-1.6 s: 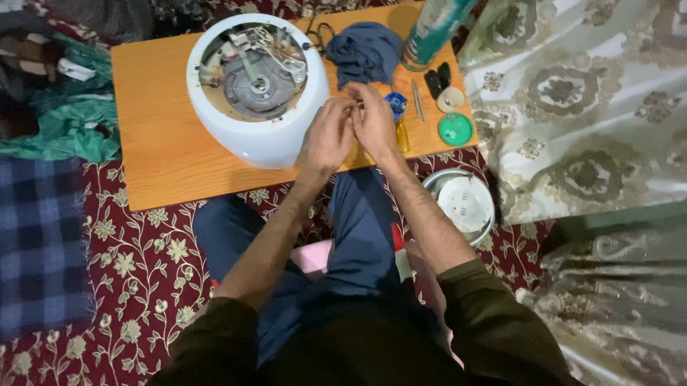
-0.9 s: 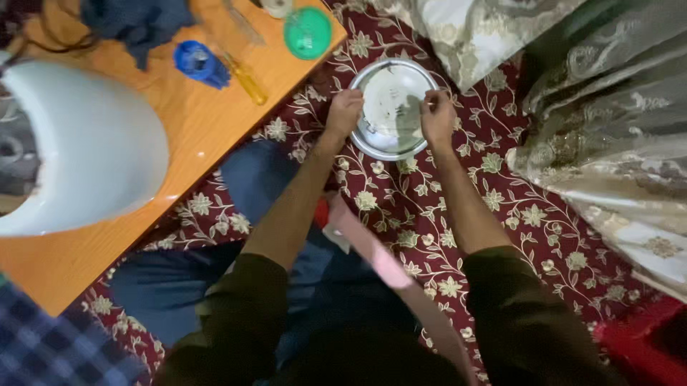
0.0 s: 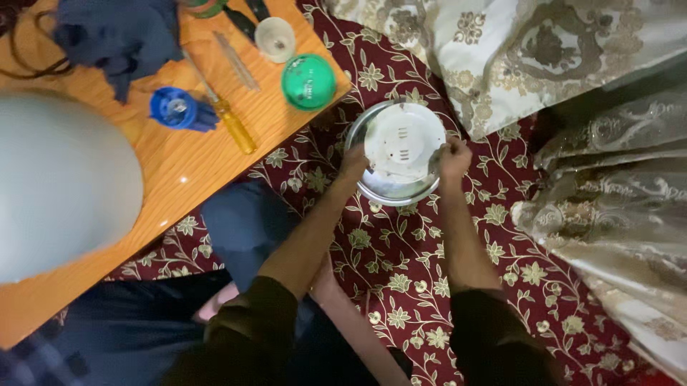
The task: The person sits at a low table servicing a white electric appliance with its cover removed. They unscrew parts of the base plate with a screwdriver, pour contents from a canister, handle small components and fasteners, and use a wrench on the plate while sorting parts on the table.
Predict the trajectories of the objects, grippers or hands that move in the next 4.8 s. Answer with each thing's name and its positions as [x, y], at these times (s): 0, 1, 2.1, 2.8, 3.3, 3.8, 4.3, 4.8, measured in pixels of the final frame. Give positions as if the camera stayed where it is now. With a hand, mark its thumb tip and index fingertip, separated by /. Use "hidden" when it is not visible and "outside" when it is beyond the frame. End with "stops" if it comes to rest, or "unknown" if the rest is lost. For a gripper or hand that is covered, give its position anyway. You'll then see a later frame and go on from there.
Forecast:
round white base plate: [404, 140] [143, 115] [114, 115] [150, 129] [154, 138] [145, 126] [112, 143] [163, 141]
white appliance body: [62, 184] [62, 184] outside outside stops
left hand: [375, 155]/[386, 136] [72, 187]/[26, 163] [9, 230]/outside [142, 182]/[145, 170] [153, 182]/[141, 176] [155, 165]/[152, 157] [95, 151]/[103, 134] [137, 177]/[141, 164]
right hand: [443, 134]/[444, 124] [219, 58]/[216, 47] [158, 86]/[157, 84] [187, 117]/[184, 111] [191, 125]/[190, 118] [177, 121]/[173, 110] [162, 174]/[140, 166] [210, 180]/[191, 175]

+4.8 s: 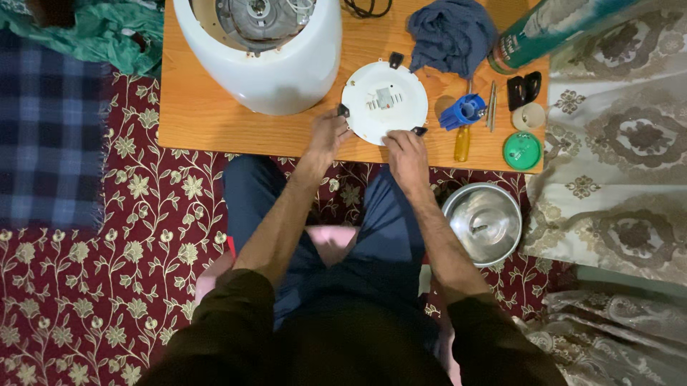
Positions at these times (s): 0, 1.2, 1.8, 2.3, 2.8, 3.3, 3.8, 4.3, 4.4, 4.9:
left hand: [347, 109]/[353, 102] [354, 108]/[356, 106] [360, 113]/[363, 111] [356, 98]/[362, 92] [403, 102]/[406, 77] [376, 100]/[376, 91] [354, 114]/[345, 108] [356, 119]/[353, 106] [354, 118]/[350, 104] [344, 110]/[337, 94]
right hand: [391, 150]/[384, 137] [393, 121]/[395, 116] [382, 122]/[390, 119] [378, 113]/[383, 96] [417, 79]/[388, 77] [390, 112]/[396, 96] [470, 128]/[478, 126] [478, 124]/[490, 118] [478, 125]/[490, 119] [455, 129]/[466, 138]

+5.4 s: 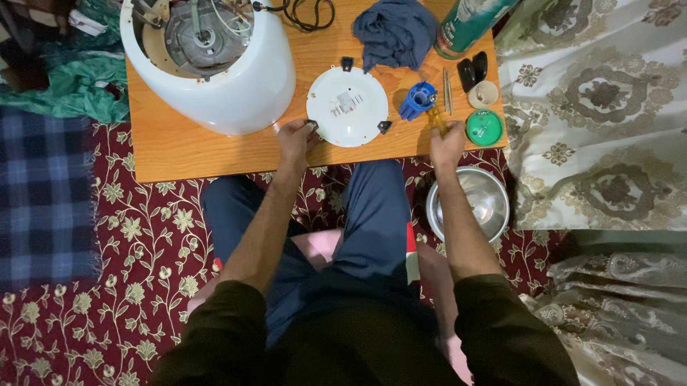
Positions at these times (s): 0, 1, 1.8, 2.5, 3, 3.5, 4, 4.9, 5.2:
round white base plate: [348, 106] [338, 93] [340, 88] [339, 88] [338, 88] [339, 90] [338, 91] [341, 101] [340, 101]
yellow-handled screwdriver: [435, 116] [354, 122] [362, 116] [349, 119] [346, 122] [344, 122] [342, 121] [335, 124] [335, 123]
left hand: [313, 121]/[314, 117] [300, 105]/[302, 92] [317, 99]/[302, 86] [304, 104]/[299, 90] [305, 106]/[298, 93] [305, 107]/[299, 92] [305, 104]/[300, 89] [308, 113]/[304, 83] [312, 111]/[307, 94]
right hand: [434, 120]/[449, 116] [361, 125]/[375, 118] [371, 119]/[383, 113] [355, 121]/[372, 115] [350, 123]/[368, 117] [349, 123]/[367, 117] [345, 122]/[364, 116] stops

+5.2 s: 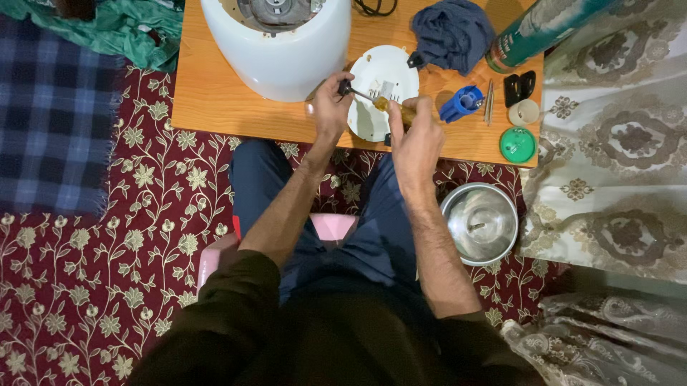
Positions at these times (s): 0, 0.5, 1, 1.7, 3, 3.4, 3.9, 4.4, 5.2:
round white base plate: [382, 91] [382, 92] [381, 92] [378, 95] [379, 92] [377, 86] [378, 91] [376, 87] [398, 73]
yellow-handled screwdriver: [385, 105] [380, 103] [380, 105] [384, 103] [385, 97] [380, 98] [383, 95] [387, 95] [423, 140]
left hand: [353, 95]/[352, 77] [351, 94]/[352, 78] [345, 93]/[349, 75] [344, 88]/[349, 69] [347, 89]/[349, 69] [343, 81]/[346, 65] [347, 82]/[348, 65] [346, 80]/[347, 57] [376, 96]/[376, 77]
right hand: [392, 103]/[408, 104] [389, 101]/[403, 104] [388, 106]/[400, 107] [389, 111]/[401, 104] [393, 98]/[405, 97] [388, 116]/[393, 99] [389, 99]/[405, 96] [395, 110]/[407, 90] [442, 149]/[438, 144]

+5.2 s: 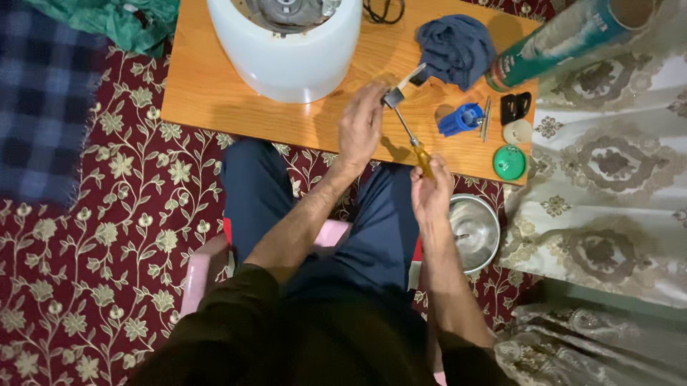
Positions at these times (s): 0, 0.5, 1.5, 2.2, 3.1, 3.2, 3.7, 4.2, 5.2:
round white base plate: [401, 85] [379, 57] [404, 46] [393, 91] [391, 106] [395, 122] stops
yellow-handled screwdriver: [420, 151] [422, 150] [428, 146] [428, 116] [423, 109] [424, 103] [427, 128] stops
tall teal canister: [569, 41] [569, 41] [569, 41] [569, 41] [569, 41] [569, 41] [583, 36] [537, 46] [469, 59]
left hand: [377, 105]/[379, 86] [393, 102]/[399, 96] [409, 100]/[408, 97] [360, 88]/[352, 75] [340, 105]/[340, 107] [342, 99]/[343, 99] [442, 76]/[449, 55] [409, 67]/[416, 61] [406, 39]/[436, 65]
right hand: [437, 162]/[433, 156] [445, 158]/[429, 154] [443, 158]/[440, 150] [428, 123]/[439, 117] [408, 128]/[413, 113] [411, 124]/[414, 111] [562, 27]/[599, 5] [534, 23]/[545, 18] [434, 100]/[436, 91]

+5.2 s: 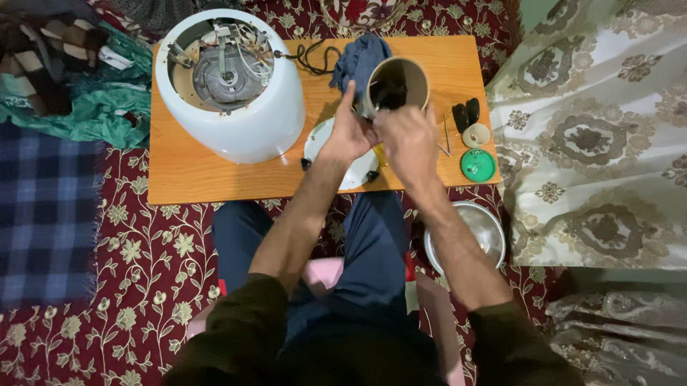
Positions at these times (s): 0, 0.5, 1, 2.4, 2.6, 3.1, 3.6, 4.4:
tall teal canister: [391, 92] [362, 111] [370, 112] [355, 103] [359, 105] [355, 118] [367, 120] [360, 110]
bunch of steel wrenches: hidden hidden hidden [384, 126] [392, 129] [440, 81] [425, 85] [425, 85]
left hand: [350, 82]/[385, 96] [329, 84]/[359, 88] [339, 82]/[363, 87] [326, 70]/[352, 79] [322, 80]/[347, 94] [321, 91]/[346, 92] [332, 91]/[359, 99] [320, 92]/[350, 95]
right hand: [381, 130]/[381, 122] [400, 151]/[387, 125] [362, 119]/[358, 110] [378, 130]/[371, 122] [403, 137]/[386, 117] [435, 96]/[437, 61] [421, 100]/[424, 82] [390, 117]/[371, 95]

